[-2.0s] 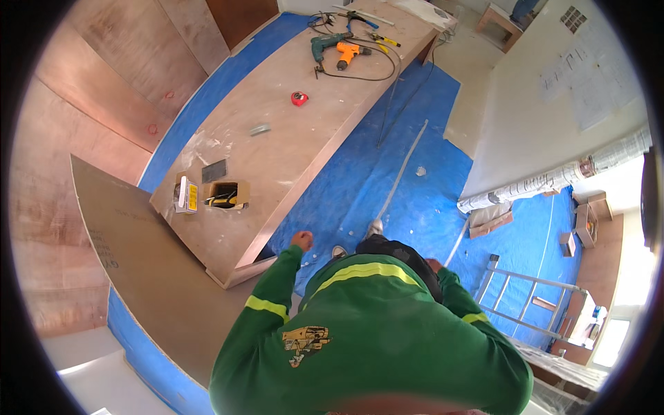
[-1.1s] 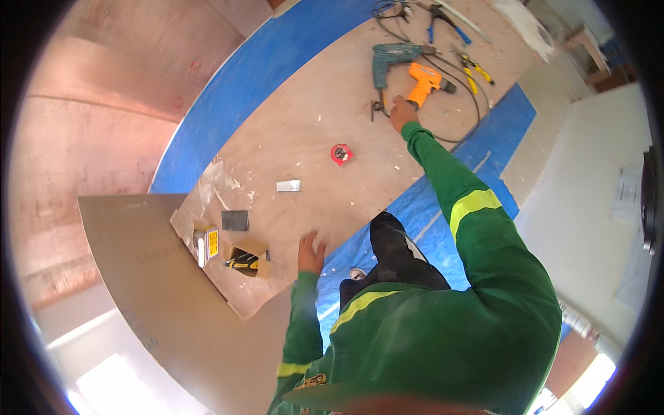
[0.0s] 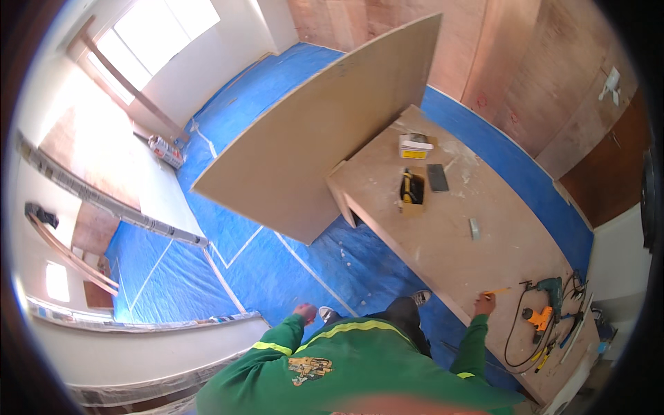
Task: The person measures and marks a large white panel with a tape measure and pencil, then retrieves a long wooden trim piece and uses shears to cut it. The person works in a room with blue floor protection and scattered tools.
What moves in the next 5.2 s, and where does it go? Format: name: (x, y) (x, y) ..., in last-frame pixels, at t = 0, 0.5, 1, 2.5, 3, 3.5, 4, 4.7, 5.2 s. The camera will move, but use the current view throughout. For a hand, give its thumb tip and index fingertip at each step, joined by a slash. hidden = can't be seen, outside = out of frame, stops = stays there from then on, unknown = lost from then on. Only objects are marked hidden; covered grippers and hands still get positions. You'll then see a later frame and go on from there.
red tape measure: (308, 314) (270, 332) (259, 336) (171, 211) (186, 162) (223, 142) (254, 157) (242, 175) (222, 150)
yellow pencil: (496, 292) hidden hidden hidden (192, 161) (227, 146) (264, 172) (245, 185) (224, 193)
left hand: (315, 304)/(313, 307) (260, 321)/(273, 328) (261, 328)/(263, 335) (170, 205)/(178, 206) (190, 161)/(197, 164) (227, 143)/(232, 147) (261, 104)/(263, 104) (312, 130)/(313, 133) (393, 70)/(393, 73)
right hand: (483, 292)/(484, 292) (371, 275)/(375, 275) (316, 253)/(317, 257) (272, 242)/(273, 246) (180, 166)/(192, 157) (222, 141)/(232, 141) (262, 165)/(263, 173) (251, 180)/(248, 187) (232, 194)/(228, 196)

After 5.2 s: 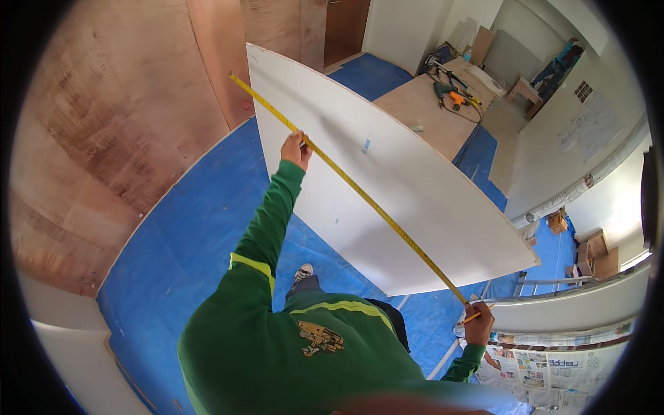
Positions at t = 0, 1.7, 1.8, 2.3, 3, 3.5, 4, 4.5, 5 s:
red tape measure: (471, 310) (524, 280) (528, 279) (532, 279) (536, 277) (525, 272) (516, 280) (523, 281) (528, 278)
yellow pencil: (469, 319) (524, 284) (530, 284) (533, 285) (537, 286) (534, 278) (530, 281) (492, 233) (482, 221)
left hand: (297, 132)/(301, 133) (338, 103)/(348, 106) (376, 138)/(382, 143) (488, 274)/(488, 267) (517, 247)/(519, 248) (525, 253)/(527, 257) (524, 256)/(528, 260) (528, 260)/(527, 255) (527, 259)/(524, 253)
right hand: (469, 308)/(471, 312) (518, 276)/(522, 282) (526, 274)/(528, 281) (530, 274)/(534, 281) (534, 275)/(537, 281) (532, 267)/(535, 274) (542, 265)/(541, 277) (482, 214)/(482, 202) (473, 207)/(477, 197)

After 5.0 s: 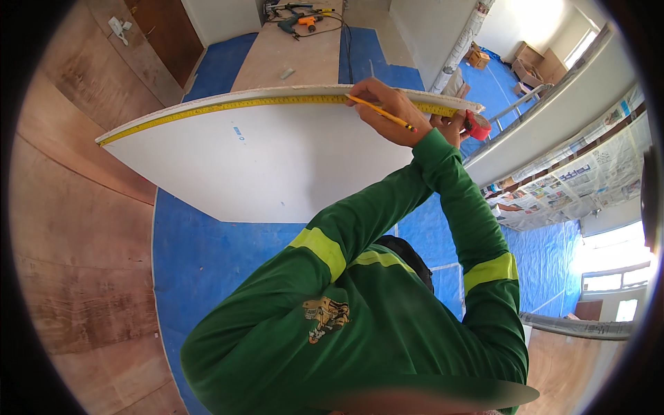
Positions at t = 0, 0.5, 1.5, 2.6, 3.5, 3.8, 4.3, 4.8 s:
red tape measure: (477, 127) (481, 124) (485, 122) (485, 120) (486, 120) (485, 121) (473, 153) (375, 227)
yellow pencil: (382, 112) (351, 110) (347, 112) (344, 123) (344, 124) (344, 124) (367, 126) (347, 115)
left hand: (462, 110)/(456, 107) (464, 108)/(460, 105) (468, 108)/(465, 108) (471, 103)/(469, 101) (472, 105)/(467, 102) (472, 105)/(467, 103) (464, 140)/(463, 139) (372, 219)/(370, 215)
right hand: (360, 107)/(359, 94) (331, 107)/(328, 95) (328, 106)/(325, 96) (328, 112)/(323, 100) (331, 113)/(322, 100) (331, 113)/(322, 101) (342, 114)/(335, 103) (328, 107)/(327, 97)

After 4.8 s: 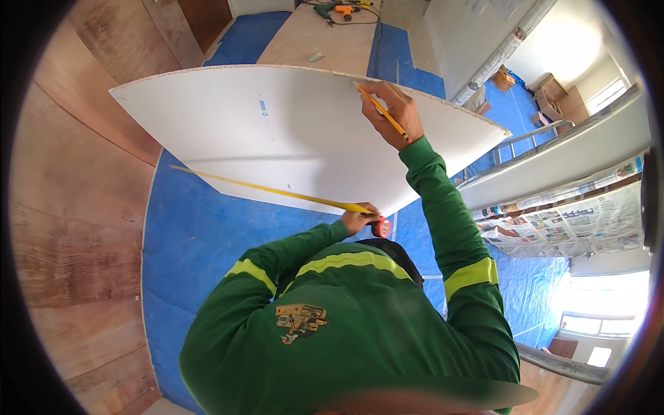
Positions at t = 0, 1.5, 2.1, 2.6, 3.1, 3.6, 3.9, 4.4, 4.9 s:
red tape measure: (381, 227) (298, 234) (193, 228) (205, 232) (228, 310) (211, 317) (177, 284) (160, 225) (152, 174)
yellow pencil: (383, 112) (445, 153) (491, 207) (441, 212) (249, 154) (201, 65) (218, 65) (217, 79) (142, 77)
left hand: (379, 218)/(378, 214) (286, 220)/(293, 222) (174, 227)/(181, 224) (188, 223)/(199, 224) (213, 299)/(222, 302) (201, 307)/(209, 310) (167, 271)/(173, 275) (145, 216)/(150, 224) (146, 177)/(145, 184)
right hand: (366, 99)/(367, 89) (437, 116)/(439, 104) (494, 190)/(493, 185) (443, 186)/(442, 179) (236, 147)/(230, 131) (190, 48)/(201, 48) (206, 44)/(223, 54) (216, 52)/(231, 59) (146, 53)/(166, 65)

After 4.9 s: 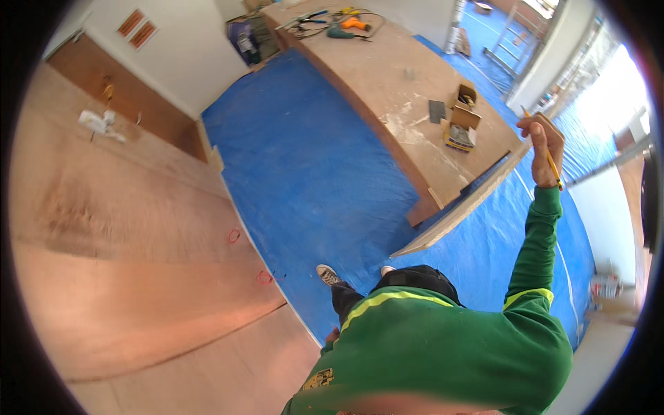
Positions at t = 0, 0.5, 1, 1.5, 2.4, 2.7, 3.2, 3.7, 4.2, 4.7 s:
red tape measure: (336, 307) (276, 278) (292, 216) (311, 149) (407, 84) hidden hidden hidden (311, 32) (314, 30)
yellow pencil: (547, 154) (516, 173) (508, 172) (518, 138) (373, 205) (398, 192) (416, 172) (381, 146) (360, 123) (443, 168)
small silver metal piece: (409, 75) (409, 75) (409, 75) (409, 75) (413, 78) (413, 87) (366, 73) (311, 49) (316, 30) (321, 26)
left hand: (331, 317)/(337, 323) (275, 260)/(279, 267) (292, 244)/(291, 249) (323, 137)/(322, 137) (409, 91)/(416, 88) (411, 95)/(411, 95) (359, 78)/(359, 79) (307, 51)/(306, 52) (319, 32)/(314, 31) (351, 33)/(350, 31)
right hand: (535, 122)/(524, 129) (502, 138)/(493, 155) (490, 150)/(493, 168) (500, 116)/(508, 140) (377, 190)/(373, 202) (397, 179)/(393, 190) (414, 161)/(414, 173) (378, 140)/(380, 149) (359, 115)/(360, 125) (446, 156)/(442, 170)

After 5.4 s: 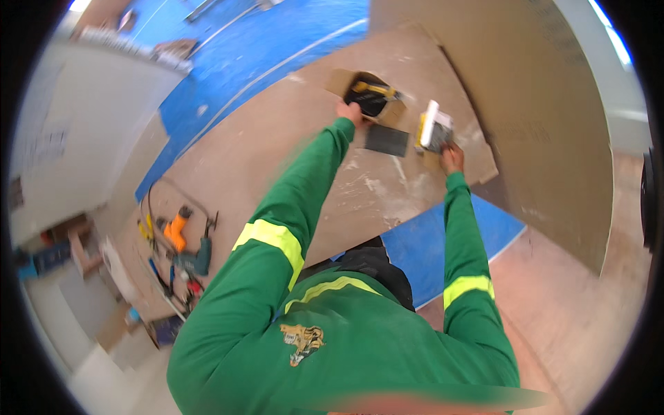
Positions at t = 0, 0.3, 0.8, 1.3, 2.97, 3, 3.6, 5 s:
yellow pencil: (449, 148) (419, 190) (279, 250) (190, 282) (256, 256) (250, 260) (219, 284) hidden
open cardboard box of tools: (368, 95) (298, 185) (169, 283) (158, 290) stops
yellow and white screw box: (435, 131) (386, 180) (193, 272) (175, 275) stops
dark gray sandpaper piece: (386, 140) (386, 140) (386, 140) (386, 140) (233, 263) (229, 266) (204, 294) hidden
teal corded drill: (195, 260) (195, 260) (195, 260) (195, 260) (169, 244) (168, 243) (169, 251) (169, 251)
left hand: (360, 102)/(358, 99) (296, 194)/(296, 184) (177, 288)/(178, 283) (171, 302)/(172, 301) (169, 212)/(159, 219) (167, 216)/(157, 220) (207, 290)/(203, 288) (331, 248)/(326, 225)
right hand: (443, 143)/(442, 142) (406, 184)/(402, 183) (205, 266)/(207, 261) (190, 280)/(195, 274) (255, 270)/(251, 239) (248, 276)/(243, 245) (224, 302)/(210, 273) (449, 294)/(444, 292)

